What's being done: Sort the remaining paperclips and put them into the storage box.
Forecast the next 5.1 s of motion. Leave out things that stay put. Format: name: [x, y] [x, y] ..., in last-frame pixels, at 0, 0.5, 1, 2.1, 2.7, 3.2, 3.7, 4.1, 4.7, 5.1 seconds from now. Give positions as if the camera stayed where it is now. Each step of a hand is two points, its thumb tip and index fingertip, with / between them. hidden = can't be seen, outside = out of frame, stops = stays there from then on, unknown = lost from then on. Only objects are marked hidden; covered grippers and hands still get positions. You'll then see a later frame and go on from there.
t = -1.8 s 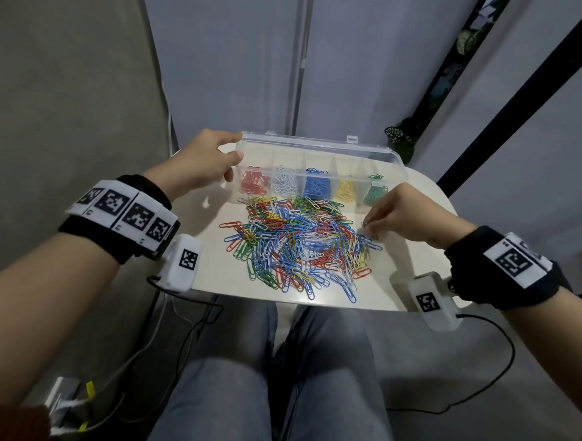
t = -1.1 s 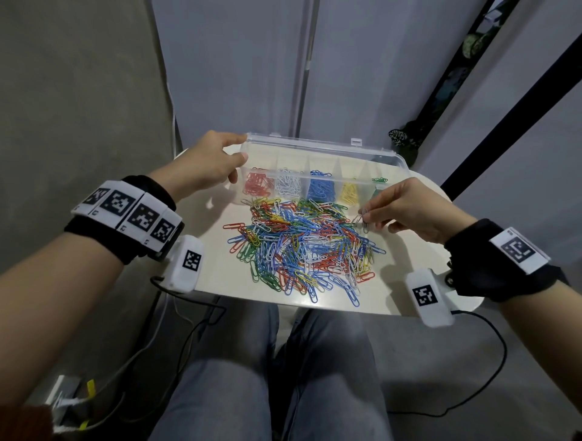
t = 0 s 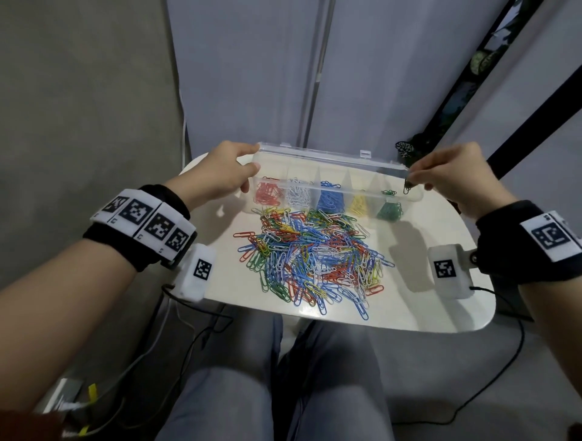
blue paperclip: hidden hidden hidden hidden [386, 257] [352, 159] hidden hidden hidden hidden
right hand: [411, 178]/[411, 175] [368, 236]/[369, 234] [387, 251]/[384, 249] [385, 254]/[377, 254] [383, 250]/[380, 250] [354, 169]/[359, 166] [367, 203]/[369, 196] [386, 256]/[381, 253] [383, 251]/[371, 251] [366, 246]/[358, 239]

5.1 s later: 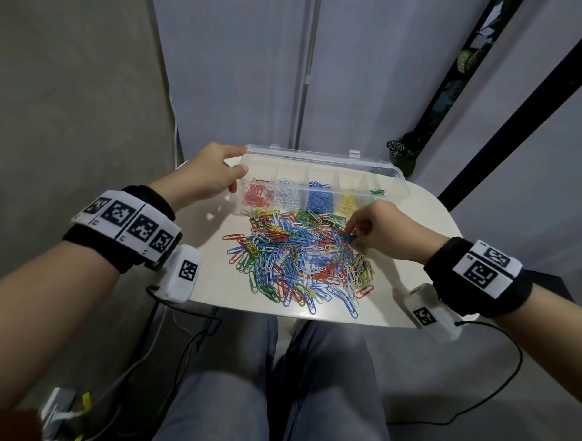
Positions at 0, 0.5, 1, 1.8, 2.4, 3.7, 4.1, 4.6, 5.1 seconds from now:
blue paperclip: [348, 238] [346, 220] [316, 219] hidden hidden hidden hidden hidden hidden
left hand: [246, 163]/[244, 144] [303, 181]/[306, 172] [311, 219]/[305, 220] [273, 219]/[270, 222] [279, 244]/[280, 218] [302, 235]/[302, 229] [305, 220]/[303, 220] [308, 217]/[305, 215] [313, 249]/[311, 233]
right hand: [356, 245]/[348, 238] [343, 223]/[345, 222] [317, 227]/[318, 220] [303, 189]/[304, 178] [380, 177]/[381, 174] [383, 196]/[377, 195] stops

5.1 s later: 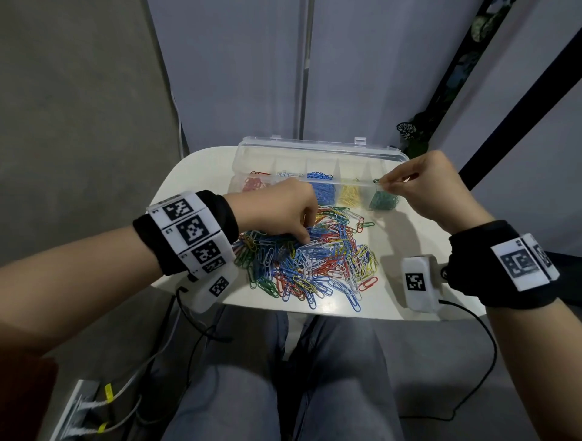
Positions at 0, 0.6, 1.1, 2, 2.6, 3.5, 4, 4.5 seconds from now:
blue paperclip: hidden [322, 174] [325, 150] hidden hidden hidden hidden hidden
left hand: [313, 241]/[312, 225] [315, 191]/[311, 192] [328, 155]/[318, 159] [299, 235]/[304, 229] [302, 221]/[302, 216] [301, 251]/[310, 234] [304, 234]/[305, 226] [311, 201]/[310, 196]

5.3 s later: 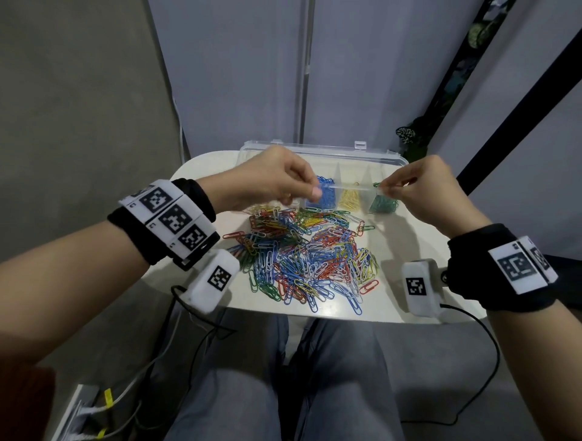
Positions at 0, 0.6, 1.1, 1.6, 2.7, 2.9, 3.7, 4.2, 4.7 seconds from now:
left hand: [318, 200]/[314, 196] [334, 168]/[326, 159] [263, 257]/[280, 237] [283, 243]/[288, 236] [329, 162]/[323, 163] [332, 171]/[321, 169] [317, 264]/[329, 232] [314, 224]/[313, 214] [311, 223]/[309, 219]

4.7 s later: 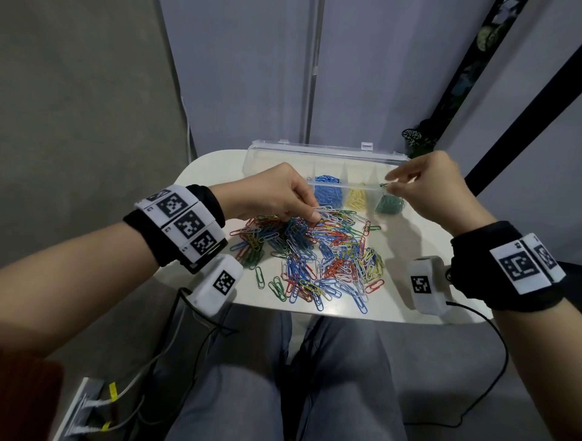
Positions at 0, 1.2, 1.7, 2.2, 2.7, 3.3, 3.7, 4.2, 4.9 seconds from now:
white paperclip: [324, 213] [305, 162] hidden hidden hidden hidden hidden hidden hidden
blue paperclip: hidden [283, 208] [279, 198] [299, 198] [311, 190] hidden hidden hidden hidden
red paperclip: hidden hidden hidden hidden [291, 200] [283, 203] [279, 185] hidden hidden
left hand: [317, 222]/[316, 218] [274, 209]/[275, 205] [274, 201]/[271, 196] [288, 209]/[286, 206] [292, 211]/[286, 213] [281, 217]/[279, 214] [259, 220]/[262, 212] [238, 228]/[243, 202] [257, 165]/[243, 152]
right hand: [385, 182]/[385, 179] [307, 161]/[309, 156] [278, 197]/[280, 189] [307, 201]/[308, 197] [323, 193]/[319, 185] [295, 192]/[298, 183] [283, 179]/[285, 178] [268, 171]/[266, 165] [300, 227]/[294, 223]

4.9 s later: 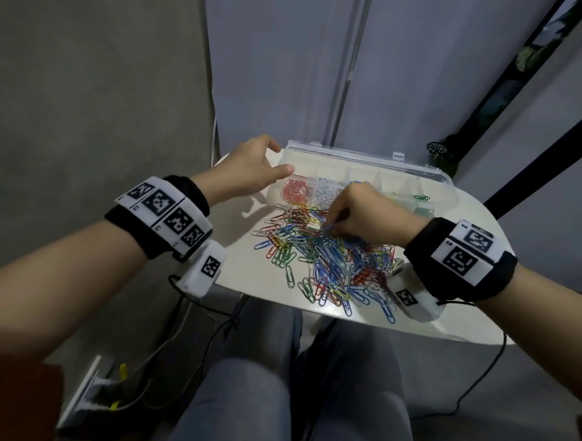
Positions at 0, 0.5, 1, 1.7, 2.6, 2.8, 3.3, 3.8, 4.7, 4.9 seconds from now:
blue paperclip: hidden hidden hidden hidden [348, 212] [365, 171] hidden hidden hidden hidden
left hand: [295, 165]/[280, 150] [297, 165]/[283, 151] [297, 165]/[282, 151] [297, 165]/[282, 151] [297, 165]/[282, 150] [297, 166]/[282, 151] [297, 166]/[282, 151] [297, 166]/[282, 151] [337, 218]/[331, 222] [332, 221]/[328, 219]
right hand: [331, 230]/[325, 226] [346, 220]/[348, 218] [357, 218]/[357, 218] [355, 255]/[345, 251] [345, 218]/[348, 216] [365, 169]/[371, 167] [381, 242]/[366, 233] [364, 249]/[369, 245] [337, 207]/[334, 210] [336, 208]/[331, 212]

